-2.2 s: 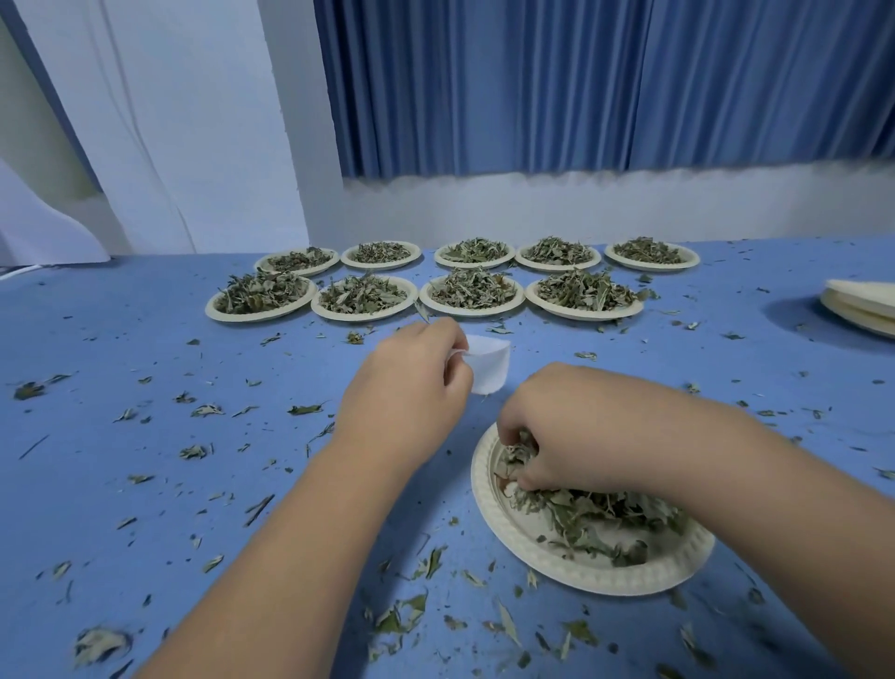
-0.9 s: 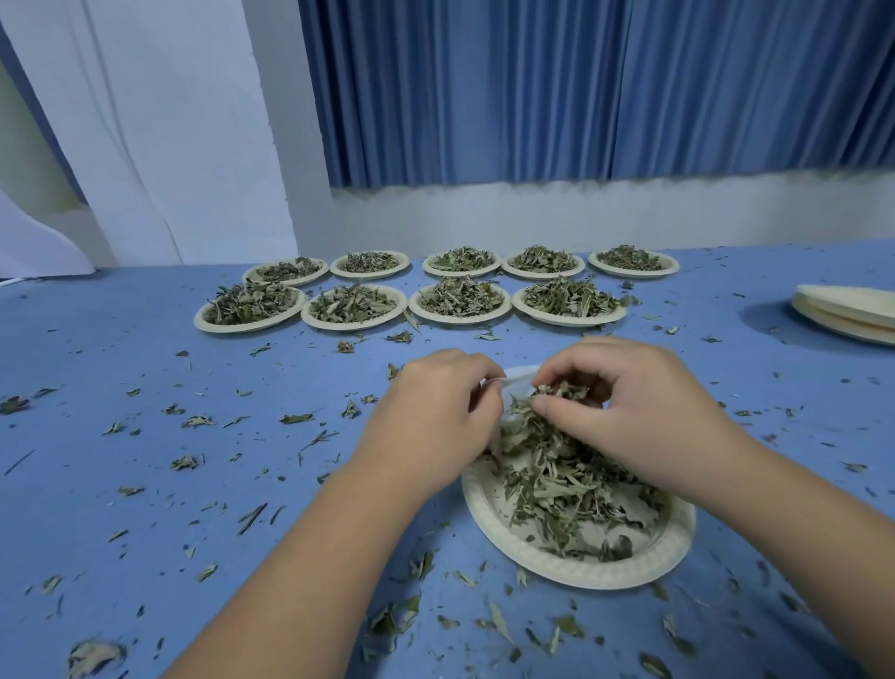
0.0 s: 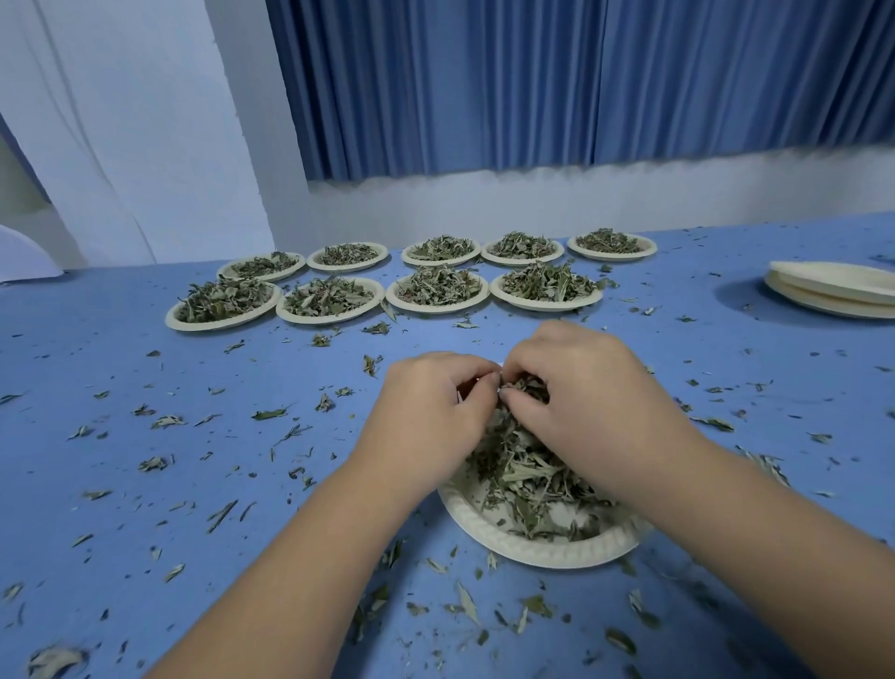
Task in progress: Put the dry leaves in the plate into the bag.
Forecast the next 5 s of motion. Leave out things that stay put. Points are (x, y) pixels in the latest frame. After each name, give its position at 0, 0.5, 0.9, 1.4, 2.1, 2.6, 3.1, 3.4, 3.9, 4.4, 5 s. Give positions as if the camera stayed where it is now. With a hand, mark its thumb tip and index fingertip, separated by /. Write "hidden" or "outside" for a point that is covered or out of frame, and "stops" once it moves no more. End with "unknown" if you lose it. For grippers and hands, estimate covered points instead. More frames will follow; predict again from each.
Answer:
small white mesh bag: (498, 392) (476, 413) (479, 401) (472, 385) (466, 372) (463, 377) (462, 377) (471, 373) (414, 345) (426, 339) (447, 343)
bunch of dry leaves: (527, 388) (500, 382) (499, 378) (493, 372) (485, 365) (476, 354) hidden hidden hidden hidden hidden
left hand: (491, 371)/(509, 384) (480, 354)/(505, 362) (483, 350)/(502, 353) (477, 343)/(500, 351) (455, 334)/(476, 344) (457, 337)/(485, 345) (454, 331)/(475, 338) (455, 331)/(486, 333) (378, 306)/(404, 305) (390, 308)/(413, 308) (414, 314)/(439, 321)
right hand: (500, 374)/(499, 374) (498, 389)/(487, 369) (501, 378)/(488, 362) (476, 372)/(480, 357) (487, 373)/(485, 349) (472, 357)/(462, 351) (452, 357)/(472, 328) (462, 342)/(469, 342) (444, 416)/(447, 398) (474, 379)/(483, 391) (507, 466)/(492, 394)

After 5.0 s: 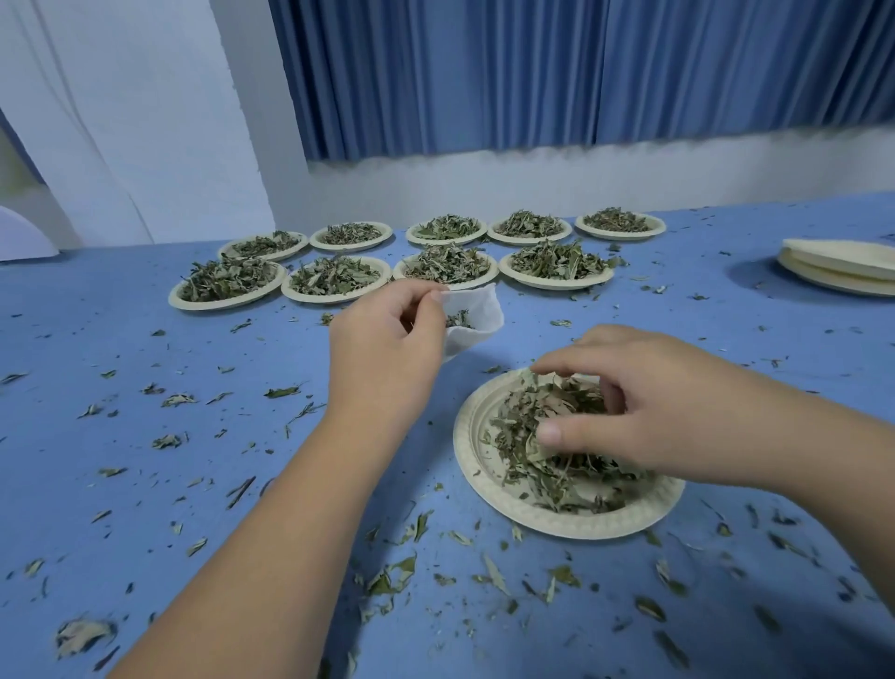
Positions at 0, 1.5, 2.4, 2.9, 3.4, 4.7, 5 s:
small white mesh bag: (468, 316) (486, 337) (522, 387) (521, 375) (511, 379) (524, 361) (527, 371)
bunch of dry leaves: (557, 406) (549, 417) (546, 353) (534, 346) (528, 353) (531, 349) (530, 345)
left hand: (433, 288)/(461, 294) (454, 305)/(474, 312) (507, 330)/(526, 340) (502, 323)/(520, 332) (498, 319)/(523, 330) (510, 322)/(537, 329) (509, 316)/(536, 323)
right hand: (539, 437)/(514, 368) (538, 434)/(535, 435) (510, 349)/(505, 344) (516, 371)/(519, 325) (519, 366)/(496, 331) (527, 360)/(527, 347) (534, 359)/(517, 336)

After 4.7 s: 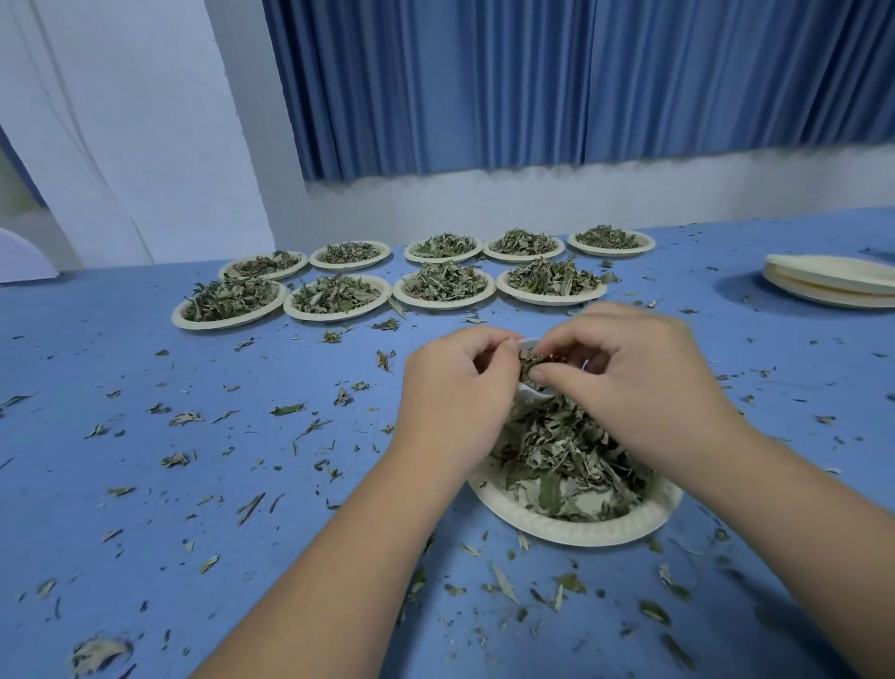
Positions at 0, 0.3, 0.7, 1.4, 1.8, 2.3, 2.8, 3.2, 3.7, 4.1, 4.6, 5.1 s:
small white mesh bag: (526, 375) (530, 385) (517, 357) (498, 353) (498, 359) (501, 364) (503, 366) (518, 382) (421, 375) (413, 382) (406, 393) (403, 404)
bunch of dry leaves: (533, 364) (531, 360) (513, 354) (493, 352) (492, 360) (494, 364) (495, 366) (511, 378) hidden hidden hidden hidden
bunch of dry leaves: hidden hidden (578, 473) (578, 473) (566, 478) (575, 474) (588, 433) (584, 387) (568, 392) (558, 396) (549, 412) (555, 420)
left hand: (512, 338)/(538, 345) (511, 332)/(537, 339) (485, 320)/(512, 331) (464, 322)/(485, 324) (465, 329)/(485, 330) (469, 331)/(486, 334) (471, 332)/(487, 337) (488, 346)/(499, 348) (526, 367)/(540, 368) (516, 358)/(532, 363) (522, 358)/(540, 367) (517, 360)/(541, 368)
right hand: (529, 374)/(529, 362) (536, 373)/(519, 351) (568, 340)/(566, 332) (524, 503)/(529, 448) (531, 497)/(540, 472) (542, 482)/(559, 486) (549, 448)/(552, 442) (557, 391)/(564, 391) (538, 385)/(551, 403) (529, 414)/(542, 381) (533, 382)/(517, 382) (533, 391)/(517, 389)

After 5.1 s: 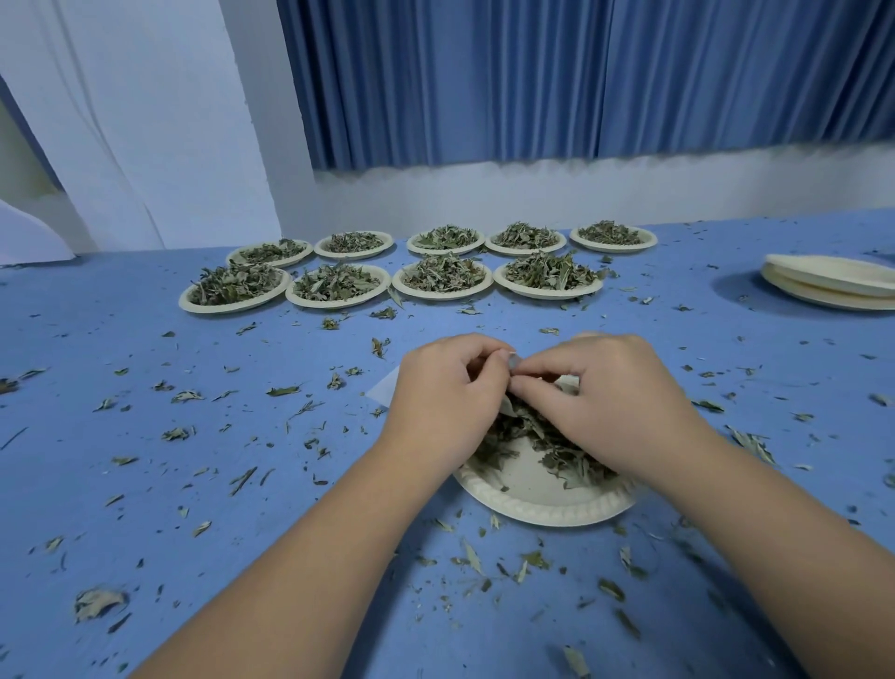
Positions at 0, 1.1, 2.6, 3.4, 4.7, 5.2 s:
small white mesh bag: (387, 388) (514, 384) (513, 386) (516, 392) (523, 393) (519, 369)
bunch of dry leaves: (517, 403) (539, 381) (522, 375) hidden hidden (529, 368)
left hand: (499, 349)/(521, 358) (502, 345)/(519, 351) (500, 334)/(522, 339) (502, 337)/(526, 343) (509, 334)/(532, 340) (494, 319)/(521, 324)
right hand: (511, 379)/(497, 377) (521, 394)/(514, 369) (525, 370)/(498, 351) (510, 375)/(510, 368) (506, 378)/(514, 368) (499, 349)/(489, 326)

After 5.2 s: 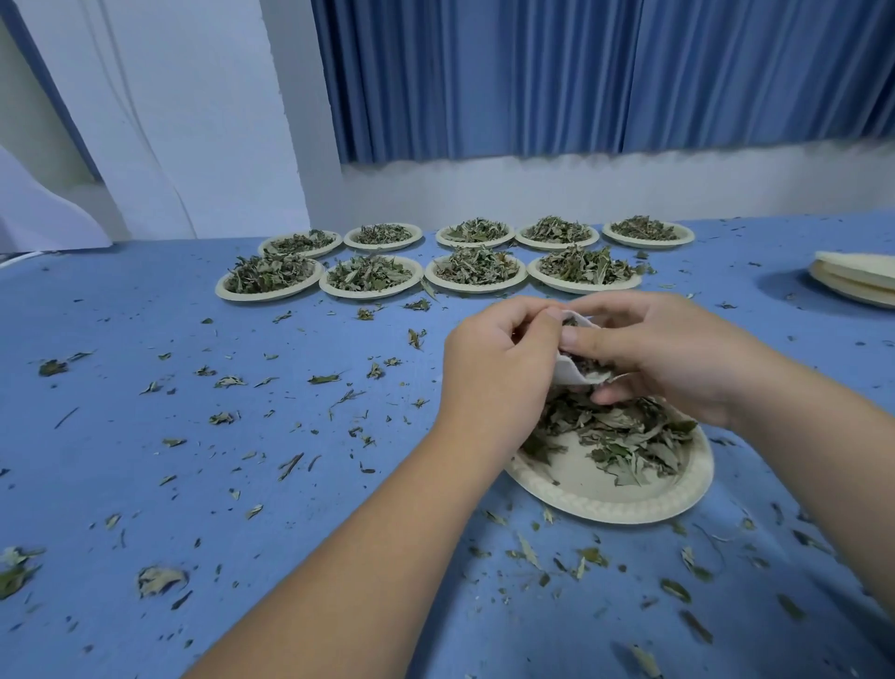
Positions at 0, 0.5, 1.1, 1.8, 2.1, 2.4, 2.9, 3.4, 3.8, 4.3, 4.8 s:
small white mesh bag: (576, 361) (565, 365) (559, 352) (557, 355) (569, 355) (558, 352) (560, 357) (564, 354) (530, 335) (511, 319) (516, 347)
bunch of dry leaves: (587, 361) (570, 351) (551, 340) (553, 340) hidden hidden hidden hidden (527, 329) (501, 314) (505, 341)
left hand: (551, 310)/(581, 316) (552, 317)/(576, 325) (532, 305)/(554, 314) (528, 302)/(550, 310) (541, 309)/(568, 316) (539, 305)/(563, 313) (546, 303)/(569, 313) (551, 309)/(582, 316) (496, 287)/(522, 297) (477, 280)/(490, 282) (488, 307)/(509, 315)
right hand: (558, 340)/(541, 318) (556, 343)/(543, 345) (584, 363)/(578, 334) (554, 323)/(568, 292) (533, 342)/(528, 336) (541, 341)/(523, 338) (538, 351)/(516, 341) (561, 348)/(540, 340) (606, 330)/(601, 307) (631, 473)/(590, 389) (597, 462)/(580, 409)

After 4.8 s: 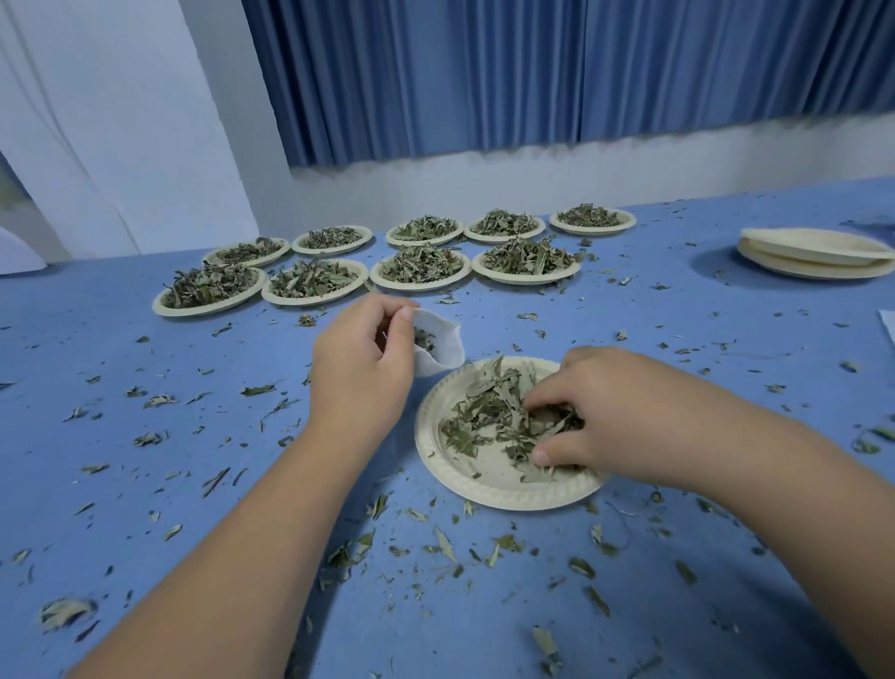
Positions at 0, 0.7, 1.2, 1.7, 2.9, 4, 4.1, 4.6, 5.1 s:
small white mesh bag: (435, 343) (450, 352) (450, 352) (452, 349) (469, 355) (461, 355) (463, 354) (476, 365) (484, 354)
bunch of dry leaves: (424, 339) (437, 346) (439, 348) (440, 347) hidden hidden hidden hidden hidden
bunch of dry leaves: (557, 423) (552, 426) (549, 424) (551, 380) (480, 337) (478, 343) (479, 345) hidden hidden
left hand: (405, 306)/(424, 312) (423, 314)/(444, 321) (424, 314)/(444, 323) (420, 311)/(438, 316) (452, 319)/(473, 328) (433, 309)/(454, 316) (439, 310)/(455, 317) (464, 320)/(486, 328) (466, 309)/(486, 321)
right hand: (515, 451)/(504, 399) (529, 444)/(512, 402) (539, 422)/(509, 415) (532, 391)/(528, 381) (465, 345)/(476, 342) (479, 373)/(493, 280) (478, 372)/(482, 303) (481, 354)/(467, 340) (474, 343)/(500, 314)

